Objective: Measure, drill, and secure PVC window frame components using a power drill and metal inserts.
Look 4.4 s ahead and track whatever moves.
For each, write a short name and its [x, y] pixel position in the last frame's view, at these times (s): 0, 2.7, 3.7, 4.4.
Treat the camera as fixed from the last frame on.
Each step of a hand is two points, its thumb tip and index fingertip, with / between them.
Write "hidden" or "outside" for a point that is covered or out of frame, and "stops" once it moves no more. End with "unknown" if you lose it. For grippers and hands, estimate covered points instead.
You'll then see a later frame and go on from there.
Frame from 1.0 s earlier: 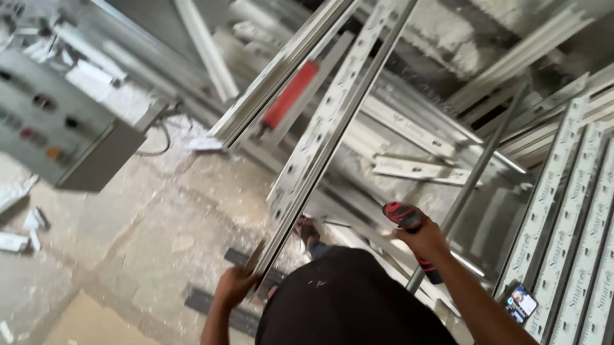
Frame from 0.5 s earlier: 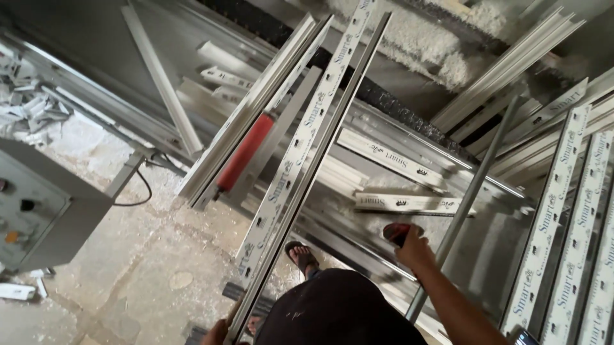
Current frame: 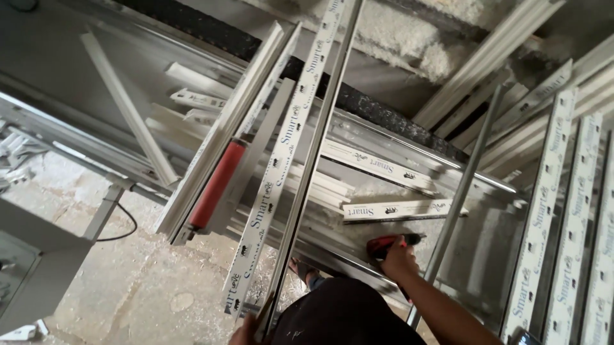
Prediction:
red and black cordless drill: [391, 251] [413, 262] stops
long grey steel insert: [460, 199] [472, 150] [255, 136] [244, 144]
long white PVC profile: [285, 149] [291, 147] outside outside
right hand: [378, 260]/[403, 233] [453, 311]/[443, 318] [177, 139]/[159, 166] [186, 260]/[176, 280]

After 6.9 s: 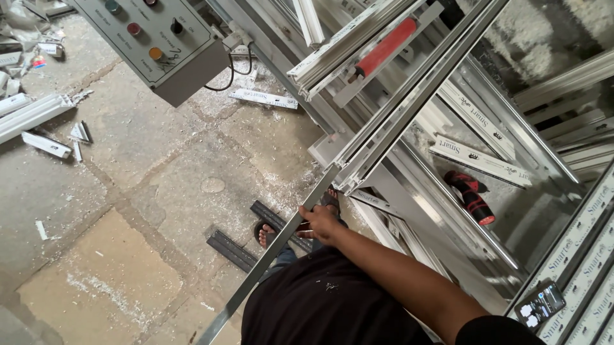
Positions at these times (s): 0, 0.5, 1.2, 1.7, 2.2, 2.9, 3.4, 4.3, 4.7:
long grey steel insert: [273, 249] [270, 260] [272, 269] [268, 264] [277, 245] [272, 257] [270, 251] [316, 194] [314, 171]
long white PVC profile: [414, 81] [414, 81] [414, 81] [414, 81] [406, 86] [458, 37] outside [545, 6] outside
thin flat metal file: hidden hidden outside outside [214, 313] [301, 186] [254, 278] [284, 222] [295, 194]
right hand: [300, 207]/[299, 214] [305, 207]/[303, 215] [308, 209]/[309, 211] [307, 206]/[305, 213] [368, 152]/[362, 133] [370, 140]/[367, 137] [373, 138]/[368, 134] [371, 140]/[368, 137] [357, 141]/[354, 137]

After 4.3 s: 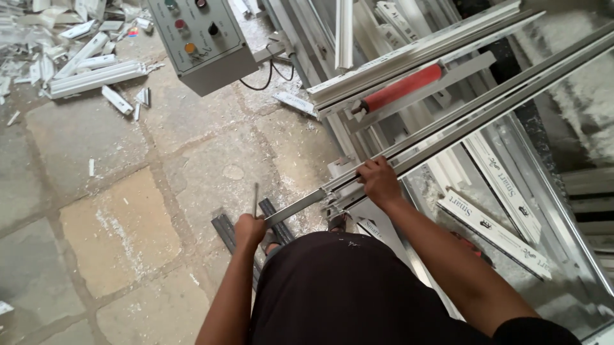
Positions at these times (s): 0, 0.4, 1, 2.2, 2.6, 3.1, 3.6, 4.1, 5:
long grey steel insert: [296, 207] [303, 185] hidden hidden hidden hidden hidden hidden hidden
long white PVC profile: [465, 107] [477, 107] [403, 125] hidden [404, 147] [420, 147] [411, 143] [420, 135] [421, 130]
long white PVC profile: [475, 120] [475, 120] [475, 120] [463, 152] [471, 188] [464, 245] [450, 251] [440, 292] [454, 315]
thin flat metal file: [255, 218] [276, 199] [269, 181] hidden [247, 183] [255, 192] [254, 188] [258, 191] [263, 195]
left hand: [262, 216]/[256, 222] [289, 192]/[286, 188] [286, 170]/[288, 175] unknown
right hand: [361, 179]/[360, 175] [346, 174]/[346, 169] [337, 208]/[353, 194] [412, 165]/[406, 176] [426, 206]/[418, 215] [415, 258]/[416, 267] [398, 261]/[410, 273] [377, 315]/[380, 329] [406, 338]/outside

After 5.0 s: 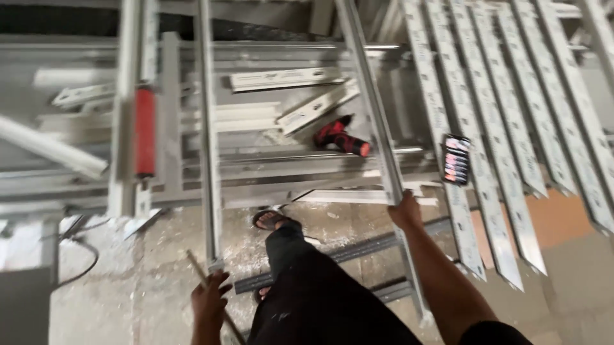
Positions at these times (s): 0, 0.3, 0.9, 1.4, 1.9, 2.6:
long white PVC profile: [208, 115] [221, 141] [213, 144] [207, 140] stops
long white PVC profile: [386, 158] [377, 137] hidden hidden hidden hidden
thin flat metal file: [213, 295] [213, 309] [233, 329] [224, 326] [218, 327] [227, 320]
left hand: [217, 273]/[221, 273] [213, 285]/[220, 289] [218, 315]/[219, 313] [209, 320]/[209, 319] [209, 319]/[213, 317] [210, 315]/[212, 314]
right hand: [391, 205]/[405, 191] [349, 170]/[359, 151] [228, 133]/[214, 112] [221, 132]/[212, 115] stops

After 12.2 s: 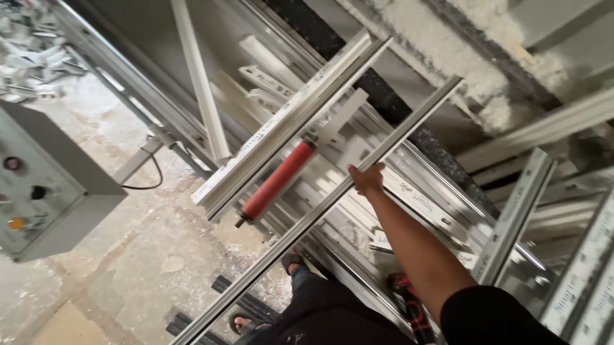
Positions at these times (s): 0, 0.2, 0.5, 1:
long white PVC profile: [321, 208] [318, 212] [319, 204] [303, 207]
right hand: [350, 167]/[387, 165] [349, 169]/[387, 168] [362, 164]/[370, 158] [347, 153]/[382, 147]

